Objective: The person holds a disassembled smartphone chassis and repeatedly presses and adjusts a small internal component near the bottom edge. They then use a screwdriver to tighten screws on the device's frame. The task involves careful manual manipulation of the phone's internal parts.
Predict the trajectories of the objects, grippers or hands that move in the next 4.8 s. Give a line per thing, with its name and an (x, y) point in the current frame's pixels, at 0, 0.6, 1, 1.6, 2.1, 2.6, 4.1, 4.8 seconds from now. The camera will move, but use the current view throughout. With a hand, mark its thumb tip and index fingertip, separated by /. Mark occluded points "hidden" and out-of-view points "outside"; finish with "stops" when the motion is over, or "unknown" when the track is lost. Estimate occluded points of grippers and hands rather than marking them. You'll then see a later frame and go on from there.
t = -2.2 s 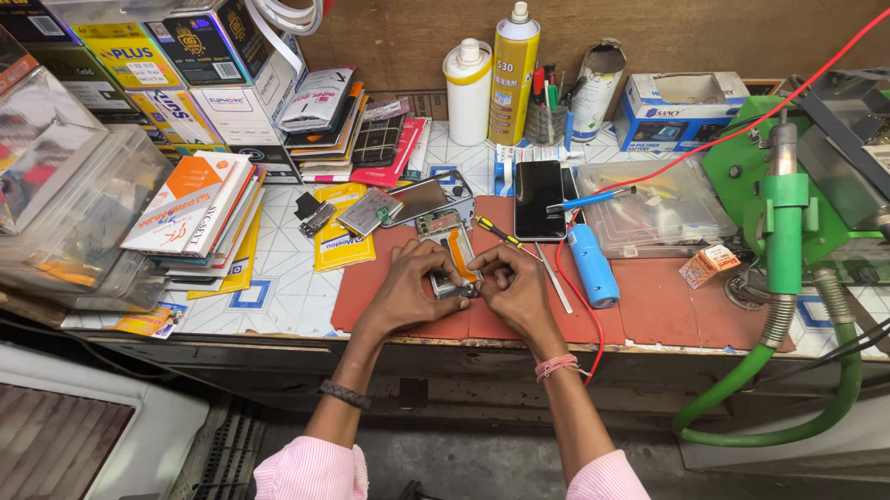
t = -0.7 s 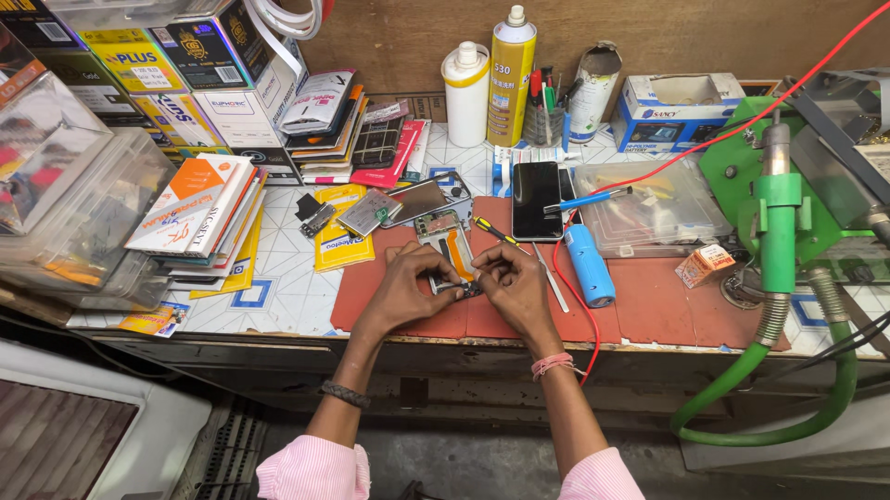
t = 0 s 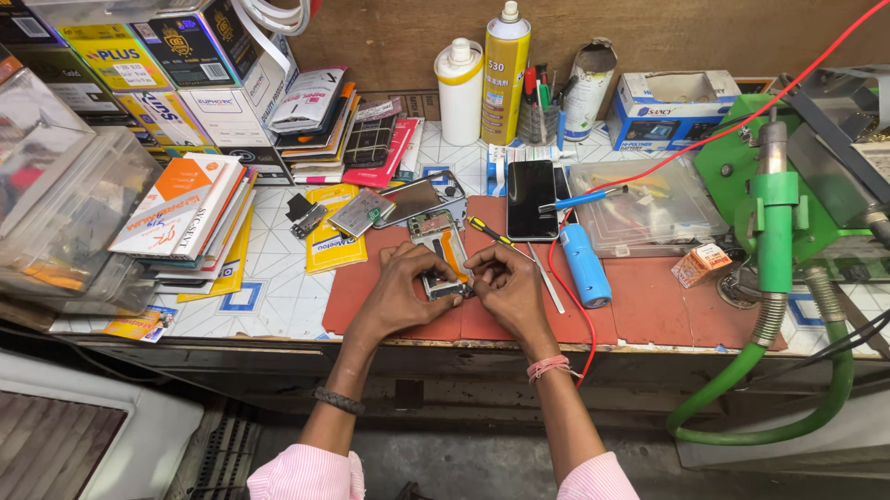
disassembled smartphone chassis: (441, 254) (442, 253) (440, 255) (441, 252) (452, 219) (455, 219) (442, 228) (438, 228)
left hand: (458, 304)/(448, 283) (456, 305)/(449, 286) (457, 305)/(449, 285) (455, 296)/(448, 278) (457, 281)/(429, 233) (442, 274)/(438, 237) stops
right hand: (474, 281)/(470, 267) (474, 283)/(469, 267) (473, 283)/(470, 265) (459, 266)/(470, 265) (466, 266)/(474, 251) (468, 265)/(477, 251) (463, 275)/(467, 263) (466, 275)/(462, 264)

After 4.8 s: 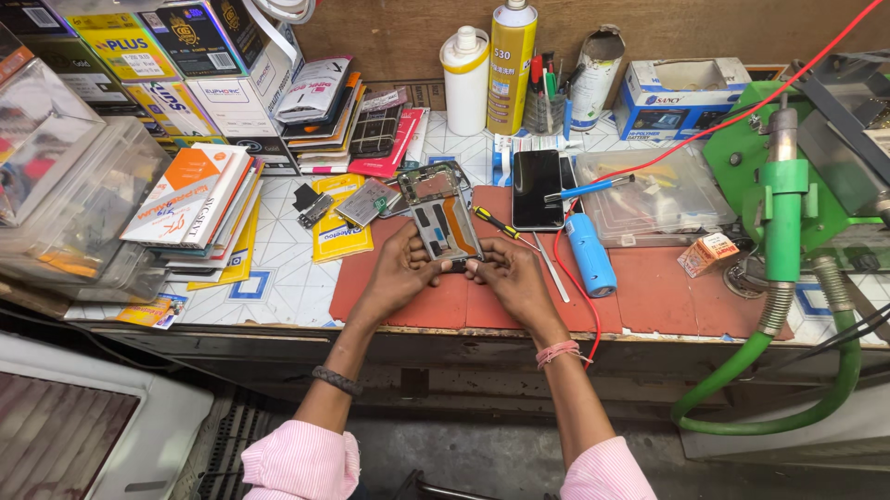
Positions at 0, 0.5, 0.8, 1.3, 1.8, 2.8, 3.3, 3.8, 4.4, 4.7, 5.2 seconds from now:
disassembled smartphone chassis: (442, 217) (445, 215) (446, 214) (455, 207) (470, 200) (462, 212) (435, 266) stops
left hand: (448, 263)/(443, 228) (450, 263)/(444, 239) (447, 261)/(443, 238) (446, 259)/(449, 245) (426, 235)/(433, 211) (357, 223)/(362, 213) (381, 226)/(387, 216) (469, 297)/(461, 270) (469, 285)/(471, 262) (457, 272)/(465, 250) (370, 227)/(375, 214)
right hand: (469, 264)/(466, 254) (470, 260)/(470, 252) (467, 265)/(470, 253) (471, 259)/(475, 249) (484, 249)/(486, 236) (496, 236)/(488, 221) (479, 256)/(466, 241) (473, 256)/(473, 237) (549, 238)/(539, 228) (521, 243)/(532, 220) (505, 254)/(507, 237)

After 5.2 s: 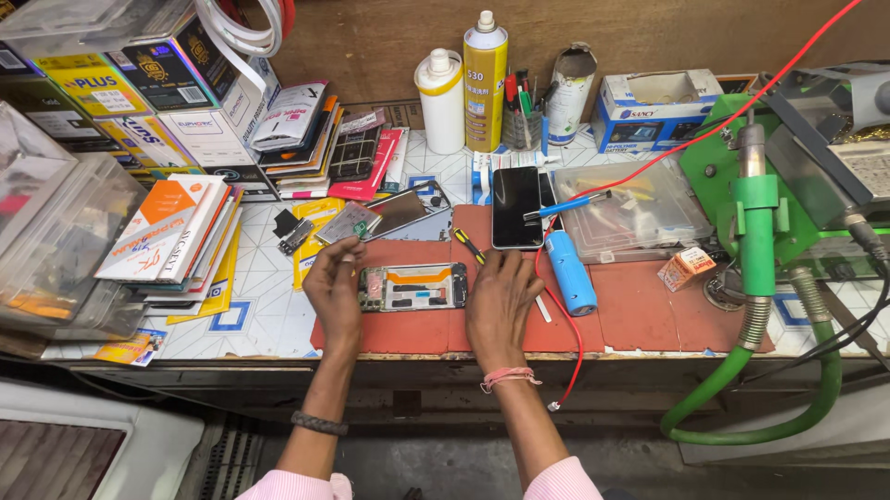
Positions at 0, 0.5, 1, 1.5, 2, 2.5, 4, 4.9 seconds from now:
yellow and black screwdriver: (474, 250) (468, 245) (502, 243) (504, 243) (489, 258) (495, 257) (449, 259) (429, 251)
left hand: (350, 254)/(355, 240) (400, 268)/(400, 245) (436, 308)/(438, 283) (339, 258)/(353, 245) (319, 268)/(330, 255) (322, 269)/(331, 255) (339, 260)/(355, 254) (341, 263)/(356, 255)
right hand: (487, 275)/(488, 258) (485, 268)/(484, 250) (489, 255)/(504, 244) (484, 261)/(541, 216) (479, 259)/(509, 224) (493, 267)/(507, 236) (436, 262)/(440, 256) (427, 254)/(433, 243)

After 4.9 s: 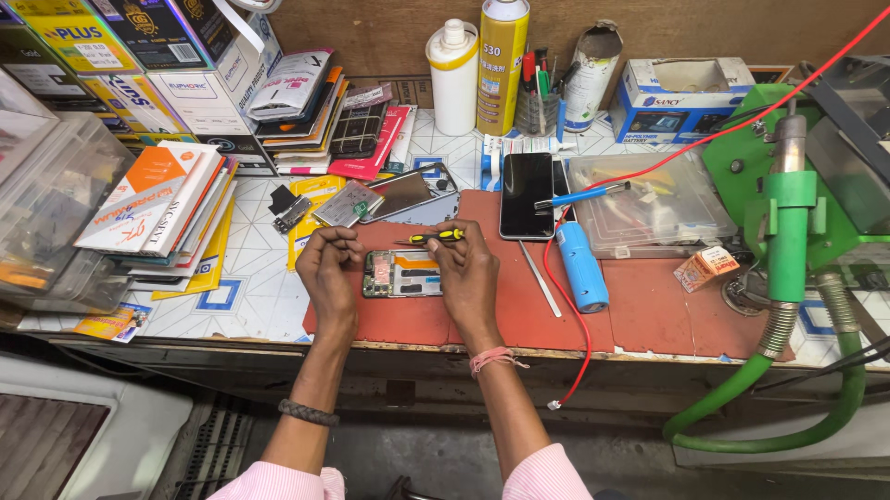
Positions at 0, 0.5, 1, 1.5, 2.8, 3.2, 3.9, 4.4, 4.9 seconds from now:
yellow and black screwdriver: (434, 237) (441, 235) (500, 239) (514, 240) stops
left hand: (337, 246)/(354, 237) (338, 244)/(355, 236) (460, 306)/(451, 256) (447, 303)/(448, 253) stops
right hand: (432, 241)/(439, 229) (437, 235)/(447, 222) (510, 235)/(541, 204) (517, 238)/(553, 206) (515, 240)/(542, 217) stops

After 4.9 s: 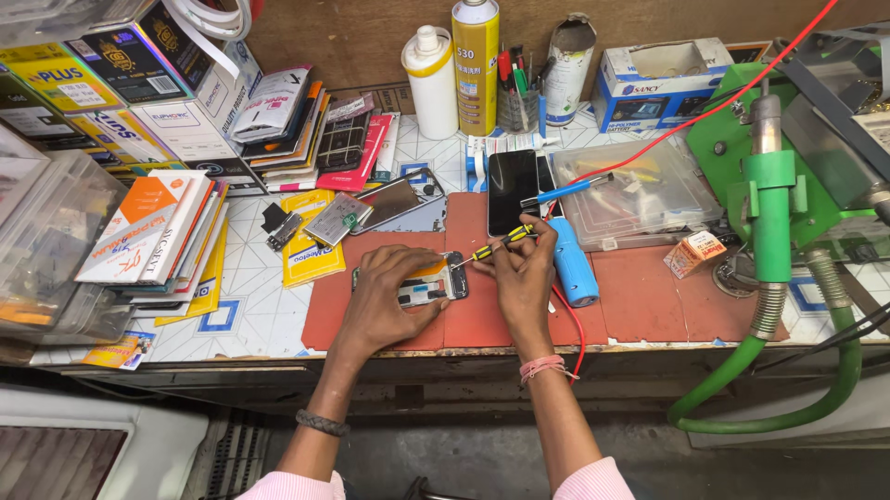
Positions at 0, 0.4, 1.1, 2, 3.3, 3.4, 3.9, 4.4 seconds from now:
yellow and black screwdriver: (498, 244) (498, 245) (498, 244) (474, 238) (499, 243) stops
left hand: (443, 304)/(436, 259) (443, 305)/(437, 260) (443, 304)/(448, 275) (443, 306)/(446, 272) (444, 308)/(437, 266) (445, 307)/(435, 266) stops
right hand: (496, 242)/(520, 217) (499, 243)/(523, 217) (497, 241)/(524, 212) (471, 250)/(489, 201) (490, 239)/(524, 209) (500, 236)/(526, 209) (506, 234)/(516, 212) (501, 236)/(529, 214)

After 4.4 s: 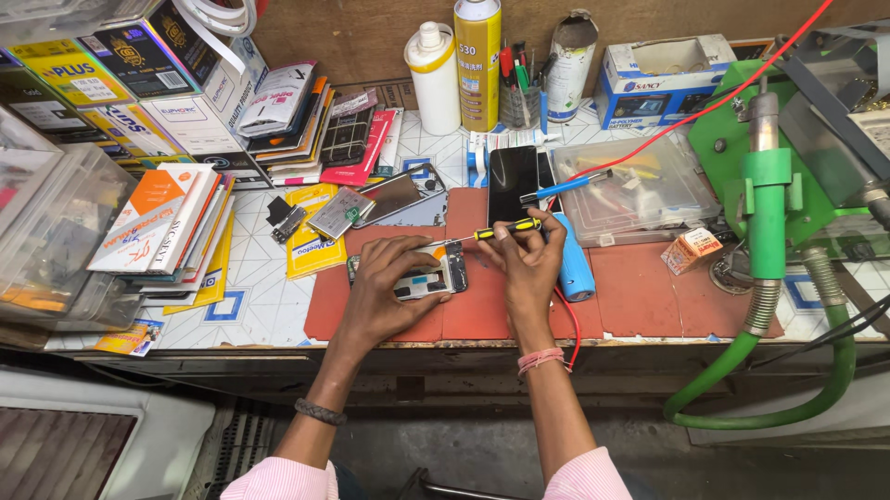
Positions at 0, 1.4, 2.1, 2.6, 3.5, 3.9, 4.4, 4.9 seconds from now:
yellow and black screwdriver: (498, 232) (500, 231) (501, 232) (501, 230) (477, 227) (477, 227) (479, 225) (485, 223)
left hand: (445, 299)/(433, 265) (445, 298)/(433, 264) (444, 297)/(436, 250) stops
right hand: (501, 230)/(529, 208) (502, 232)/(529, 215) (499, 230)/(532, 212) (498, 229)/(531, 208) (470, 228)/(499, 188) (471, 229)/(499, 191) (472, 226)/(504, 188) (476, 226)/(510, 186)

